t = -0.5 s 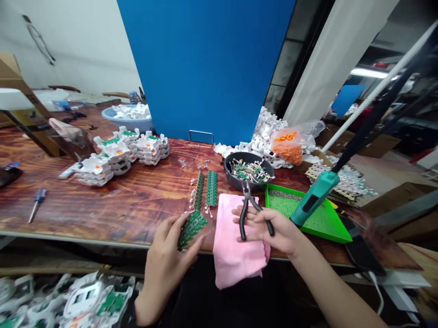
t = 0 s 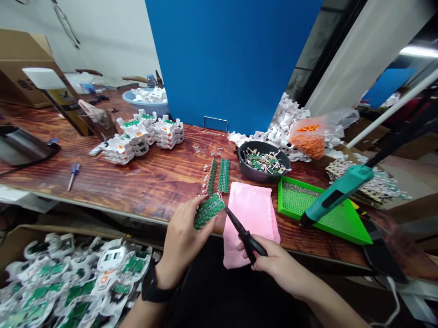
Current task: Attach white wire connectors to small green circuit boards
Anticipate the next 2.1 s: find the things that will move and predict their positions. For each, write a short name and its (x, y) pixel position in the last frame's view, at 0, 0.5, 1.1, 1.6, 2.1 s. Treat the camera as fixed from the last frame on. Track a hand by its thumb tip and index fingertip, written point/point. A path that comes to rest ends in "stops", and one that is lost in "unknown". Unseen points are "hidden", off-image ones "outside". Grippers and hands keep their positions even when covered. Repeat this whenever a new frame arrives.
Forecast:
black needle-nose pliers: (243, 234) (264, 204) (258, 207) stops
green circuit board strip: (209, 210) (198, 199) (190, 193) stops
left hand: (212, 218)/(206, 199) (204, 204)/(197, 191) (196, 195)/(190, 187) stops
right hand: (260, 270)/(239, 249) (265, 215)/(261, 208) (258, 158)/(257, 159) (267, 159)/(266, 156) (264, 157)/(260, 158)

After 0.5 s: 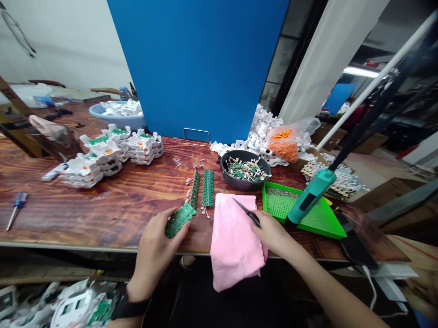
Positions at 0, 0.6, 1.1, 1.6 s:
green circuit board strip: (180, 220) (170, 214) stops
left hand: (186, 225)/(178, 211) (178, 216)/(171, 207) stops
right hand: (251, 226)/(247, 219) (240, 168)/(239, 169) (248, 168)/(247, 165) (245, 168)/(242, 168)

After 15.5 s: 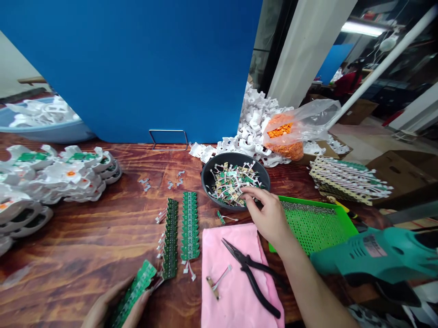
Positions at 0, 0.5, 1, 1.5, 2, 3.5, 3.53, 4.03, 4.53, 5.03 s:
black needle-nose pliers: (246, 263) (246, 263) (263, 266) (273, 327) outside outside outside outside outside outside
green circuit board strip: hidden hidden (160, 276) (166, 311) (184, 325) (190, 286) (188, 287) (191, 291) (169, 307) outside
right hand: (249, 198)/(241, 190) (253, 243)/(250, 227) (268, 275)/(265, 261) outside outside outside outside outside outside outside

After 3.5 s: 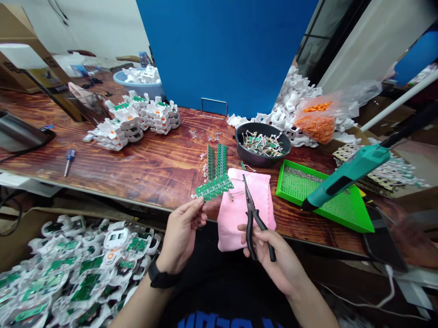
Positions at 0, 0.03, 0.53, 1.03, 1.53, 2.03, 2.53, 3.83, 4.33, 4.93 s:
black needle-nose pliers: (251, 210) (251, 211) (245, 222) (226, 218) (208, 213) (218, 216) (211, 219) (193, 220) (188, 207) (259, 201)
green circuit board strip: (214, 188) (213, 188) (214, 189) (200, 192) (160, 192) (162, 181) stops
short green circuit board piece: hidden hidden hidden hidden (196, 182) (202, 184) (192, 188) (178, 190) (175, 184) (178, 186)
left hand: (205, 202)/(207, 206) (204, 202)/(207, 205) (204, 202)/(206, 204) (190, 204)/(192, 206) (154, 201)/(157, 204) (164, 188)/(161, 189) (187, 198)/(186, 202) (177, 197)/(177, 204) (178, 191)/(179, 194) (224, 192)/(238, 188)
right hand: (257, 235)/(252, 240) (256, 234)/(253, 241) (247, 244)/(239, 230) (233, 238)/(224, 241) (213, 232)/(207, 233) (219, 233)/(215, 231) (215, 238)/(210, 241) (197, 238)/(194, 245) (199, 227)/(192, 233) (268, 226)/(266, 232)

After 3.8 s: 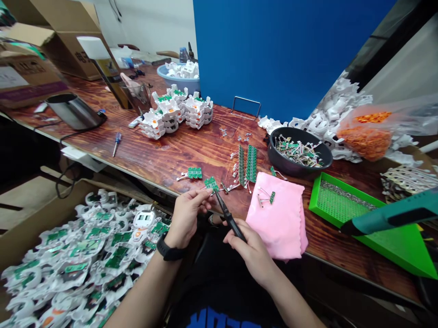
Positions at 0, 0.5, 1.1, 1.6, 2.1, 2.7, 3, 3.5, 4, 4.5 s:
black needle-nose pliers: (228, 217) (228, 204) (303, 212) (302, 211) (303, 212) (302, 210) (301, 211) (299, 213) (292, 214) (255, 212)
green circuit board strip: (195, 172) (195, 172) (195, 172) (195, 172) (195, 172) (195, 172) (195, 172) (194, 172) (192, 171) (195, 159)
small circuit board with white wire: (260, 200) (260, 200) (260, 200) (266, 195) (226, 168) hidden hidden hidden hidden hidden
small circuit board with white wire: (272, 197) (272, 197) (272, 197) (271, 192) (230, 168) hidden hidden hidden hidden hidden
left hand: (213, 191)/(212, 198) (214, 185)/(213, 188) (259, 194)/(273, 192) (267, 195)/(268, 198) (232, 175)/(230, 171) (270, 162)/(271, 160) (287, 169)/(282, 170) (226, 169)/(224, 158) (193, 178)/(192, 168) (196, 168)/(195, 155)
right hand: (230, 236)/(227, 242) (237, 227)/(230, 230) (312, 241)/(311, 247) (309, 229)/(313, 233) (310, 229)/(310, 232) (309, 228)/(308, 231) (308, 228)/(306, 232) (307, 230)/(302, 231) (298, 241)/(290, 237) (255, 232)/(248, 232)

